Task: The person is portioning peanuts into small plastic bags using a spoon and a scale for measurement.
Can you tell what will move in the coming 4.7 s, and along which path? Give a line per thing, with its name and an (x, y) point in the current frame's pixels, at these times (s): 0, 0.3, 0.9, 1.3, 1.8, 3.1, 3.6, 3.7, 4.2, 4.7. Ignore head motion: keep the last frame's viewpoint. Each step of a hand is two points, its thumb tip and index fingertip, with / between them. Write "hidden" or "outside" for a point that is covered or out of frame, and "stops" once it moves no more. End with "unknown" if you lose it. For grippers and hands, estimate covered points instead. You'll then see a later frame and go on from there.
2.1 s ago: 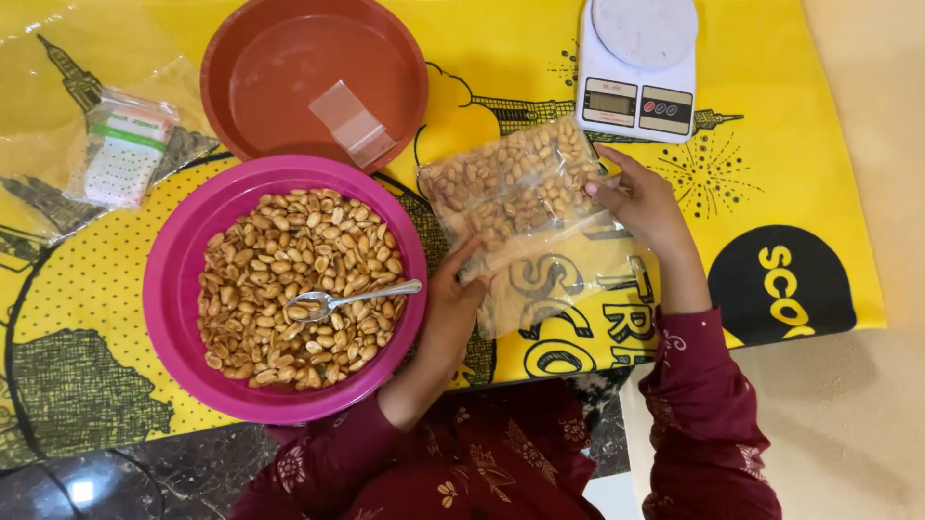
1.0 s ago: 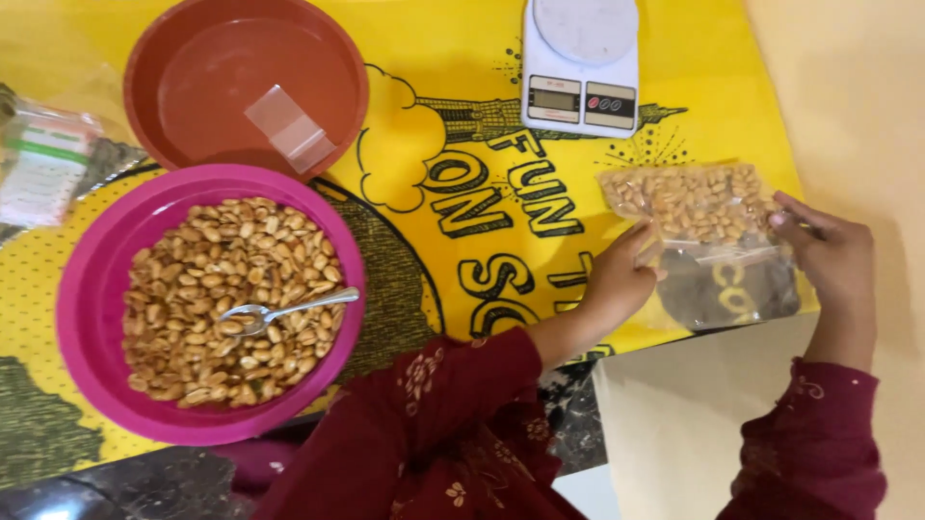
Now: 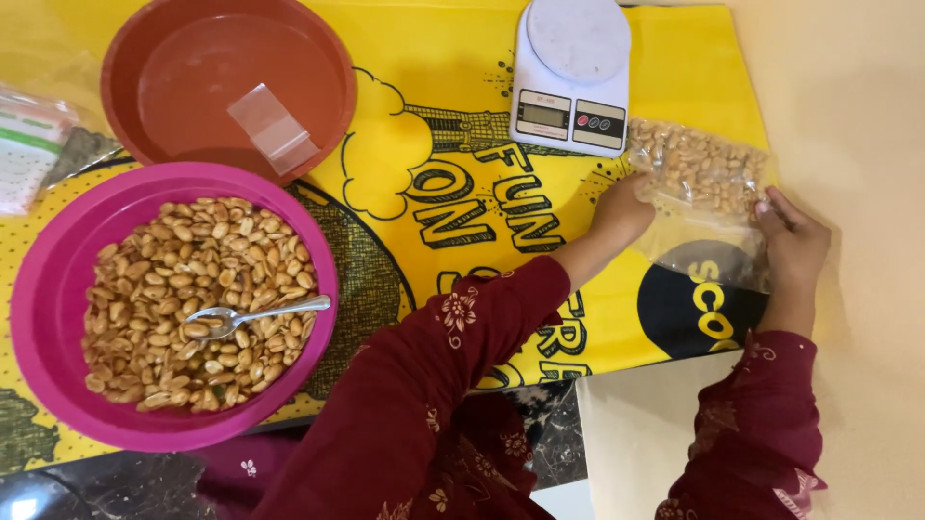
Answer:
large clear bag of peanut packets: (699, 199) (684, 184) (626, 180) stops
pink bowl of peanuts: (173, 306) (173, 306) (173, 306) (245, 250) (282, 271) (316, 288) stops
red-brown plastic bowl: (228, 87) (228, 87) (228, 87) (262, 44) (241, 56) (253, 66) stops
small clear zip bag: (282, 139) (282, 139) (282, 139) (282, 139) (282, 139) (304, 86) (171, 70) (141, 52) outside outside
left hand: (642, 210)/(650, 170) (632, 220)/(632, 172) (344, 390)/(355, 339) (93, 165)/(132, 146) (134, 192)/(178, 165) (204, 101)/(211, 75) (298, 108)/(308, 50) (283, 104)/(292, 41) (259, 93)/(251, 108) (286, 123)/(295, 127)
right hand: (759, 204)/(771, 188) (754, 189)/(758, 180) (519, 126)/(529, 78) (367, 93)/(362, 82) (350, 99)/(362, 93) (378, 84)/(363, 67) (387, 123)/(378, 60) (396, 128)/(375, 60) (346, 124)/(346, 73) (320, 138)/(327, 95)

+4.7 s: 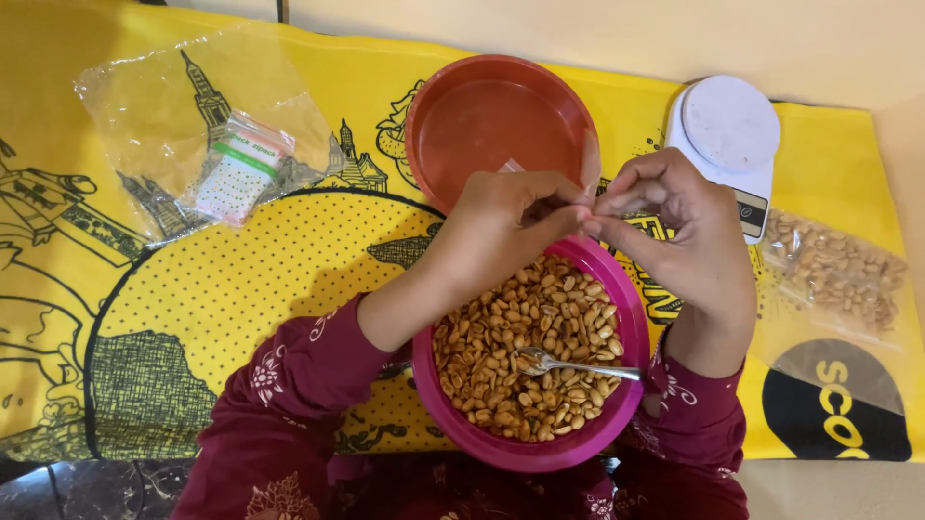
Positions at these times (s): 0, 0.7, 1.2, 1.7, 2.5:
small clear zip bag: (590, 181) (595, 193) (646, 212) (646, 277) (629, 239)
left hand: (587, 214)/(589, 217) (575, 234)/(593, 197) (593, 218)/(595, 218) (595, 276)/(605, 265) (599, 230)/(605, 200)
right hand: (588, 223)/(618, 193) (629, 222)/(621, 223) (632, 237)/(614, 226) (609, 296)/(612, 290) (583, 253)/(599, 240)

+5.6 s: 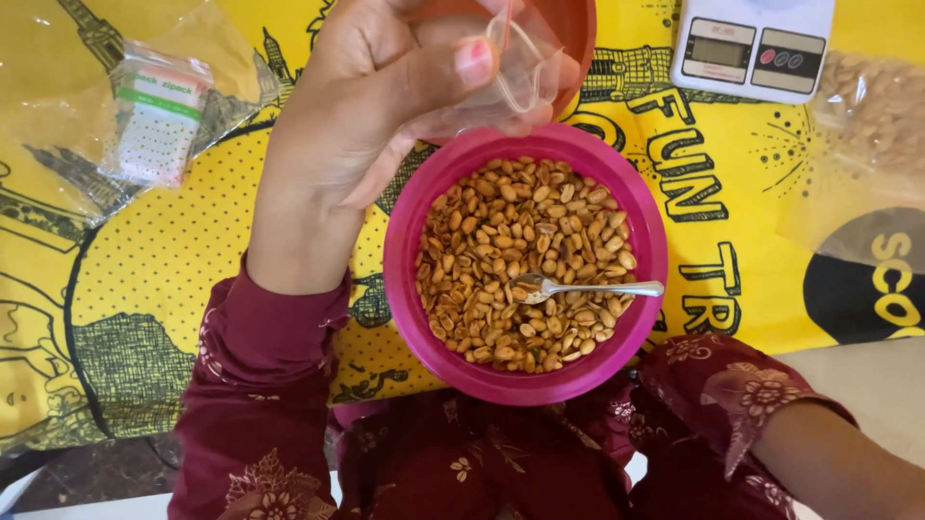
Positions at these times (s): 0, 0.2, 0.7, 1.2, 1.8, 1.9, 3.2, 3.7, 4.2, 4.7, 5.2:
small clear zip bag: (499, 84) (467, 80) (420, 70) (414, 74) (428, 96) (437, 95) (500, 203) (488, 186) (490, 182) (488, 184) (498, 202)
metal spoon: (585, 287) (585, 287) (569, 289) (612, 208) (556, 241) (560, 235) (638, 159) (658, 129) (575, 171) (643, 141) (609, 161)
left hand: (486, 58)/outside (458, 56)/outside (396, 30)/(454, 25) (381, 32)/(477, 29) (425, 47)/(445, 32) (436, 50)/(459, 25) (509, 175)/(530, 180) (493, 137)/(518, 159) (486, 138)/(518, 149) (490, 148)/(509, 165) (506, 162)/(531, 174)
right hand: (769, 368)/(726, 301) (699, 345)/(660, 291) (593, 296)/(601, 288) (639, 205)/(654, 191) (570, 231)/(563, 210) (576, 225)/(587, 183) (686, 122)/(687, 127) (720, 116)/(696, 118) (586, 152)/(585, 137) (702, 98)/(696, 101) (653, 132)/(664, 144)

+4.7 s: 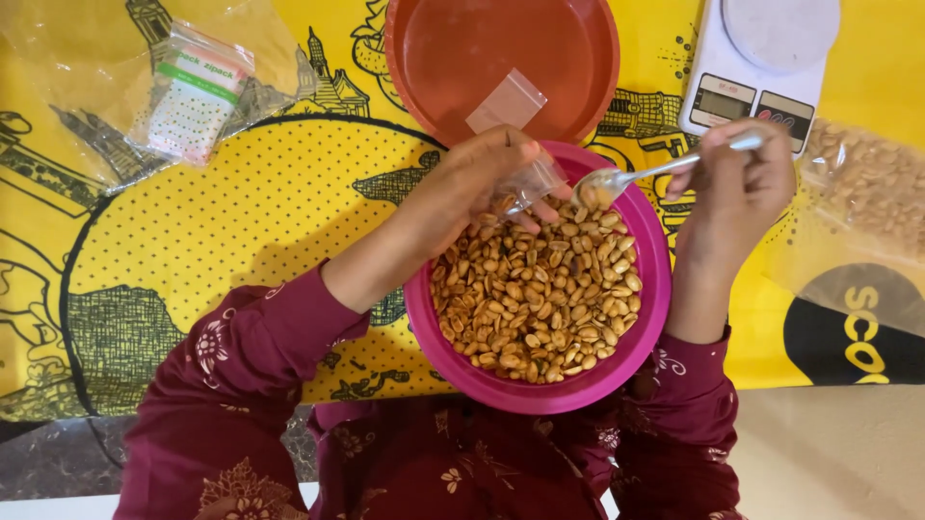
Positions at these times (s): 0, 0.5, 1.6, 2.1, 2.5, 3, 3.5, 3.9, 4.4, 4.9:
small clear zip bag: (523, 188) (528, 207) (529, 213) (533, 219) (529, 219) (519, 178) (516, 179) (515, 181) (520, 189) (523, 201)
metal spoon: (665, 168) (641, 178) (605, 212) (601, 220) (617, 207) (595, 180) (587, 193) (613, 183) (672, 155) (617, 179)
left hand: (532, 154)/(544, 173) (544, 168)/(561, 185) (549, 179)/(561, 193) (551, 186)/(567, 202) (549, 186)/(565, 199) (523, 142)/(547, 158) (523, 144)/(548, 161) (522, 143)/(547, 161) (531, 153)/(546, 167) (539, 163)/(555, 179)
right hand: (719, 137)/(714, 138) (680, 158)/(689, 171) (629, 211)/(633, 203) (613, 223)/(619, 210) (646, 204)/(646, 197) (624, 170)/(613, 175) (603, 179)/(595, 173) (634, 159)/(628, 154) (724, 136)/(720, 136) (647, 172)/(644, 158)

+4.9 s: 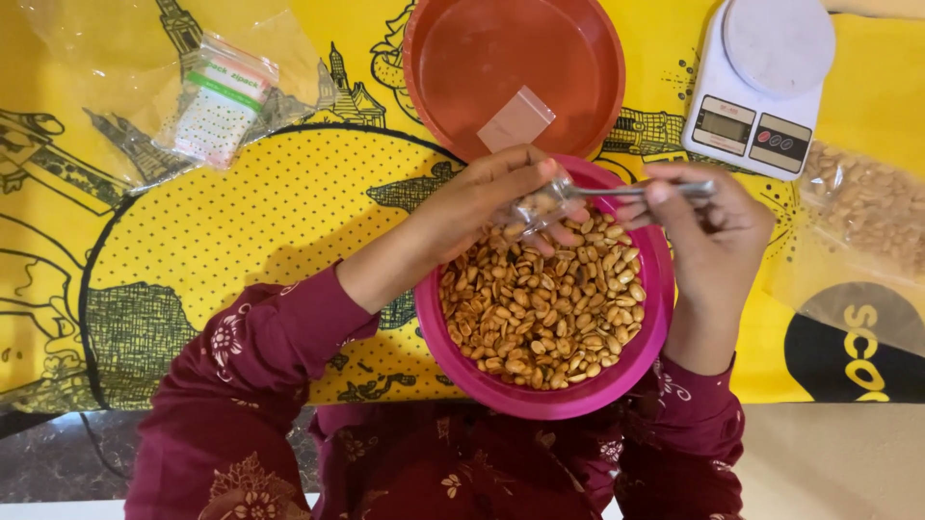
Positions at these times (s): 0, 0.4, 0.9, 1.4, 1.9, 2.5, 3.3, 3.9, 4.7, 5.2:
small clear zip bag: (535, 208) (533, 215) (531, 204) (522, 195) (522, 191) (521, 192) (526, 188) (507, 157) stops
metal spoon: (624, 191) (635, 200) (592, 195) (594, 179) (614, 174) (592, 180) (634, 170) (703, 144) (615, 176) (571, 192)
left hand: (551, 172)/(566, 189) (551, 177)/(570, 194) (539, 166)/(578, 183) (526, 148)/(579, 173) (527, 142)/(573, 181) (519, 141)/(585, 177) (530, 153)/(595, 169) (500, 125)/(558, 129) (498, 118)/(559, 150) (504, 122)/(557, 137)
right hand: (653, 184)/(650, 171) (660, 200)/(657, 189) (622, 198)/(610, 188) (621, 191)/(607, 172) (647, 178)/(634, 161) (616, 189)/(607, 172) (671, 173)/(658, 158) (740, 128)/(726, 121) (569, 188)/(558, 192) (601, 171)/(581, 168)

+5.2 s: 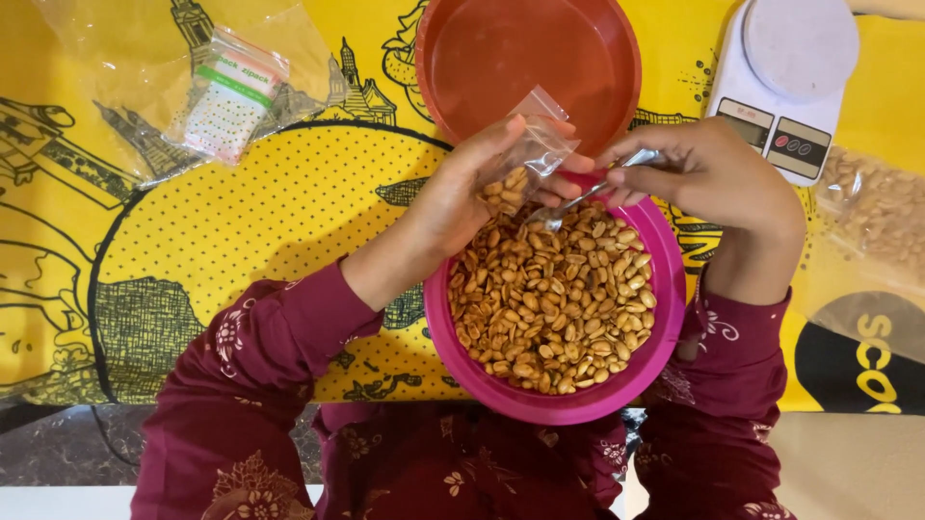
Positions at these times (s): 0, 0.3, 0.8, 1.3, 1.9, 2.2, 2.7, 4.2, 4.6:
small clear zip bag: (523, 166) (524, 167) (537, 188) (549, 198) (548, 197) (552, 200) (560, 207) (557, 225) (536, 191)
metal spoon: (585, 195) (609, 188) (736, 139) (677, 153) (653, 179) (619, 189) (628, 192) (660, 200) (762, 133)
left hand: (523, 125)/(575, 141) (526, 126)/(574, 139) (548, 154)/(595, 163) (557, 161)/(605, 181) (552, 151)/(607, 187) (558, 154)/(607, 202) (526, 243)/(618, 181) (569, 188)/(618, 208) (539, 147)/(603, 164)
right hand: (617, 175)/(597, 171) (647, 168)/(619, 158) (778, 110)/(780, 90) (713, 141)/(709, 123) (714, 178)/(692, 166) (659, 189)/(650, 177) (692, 189)/(673, 179) (727, 195)/(706, 186) (821, 122)/(811, 112)

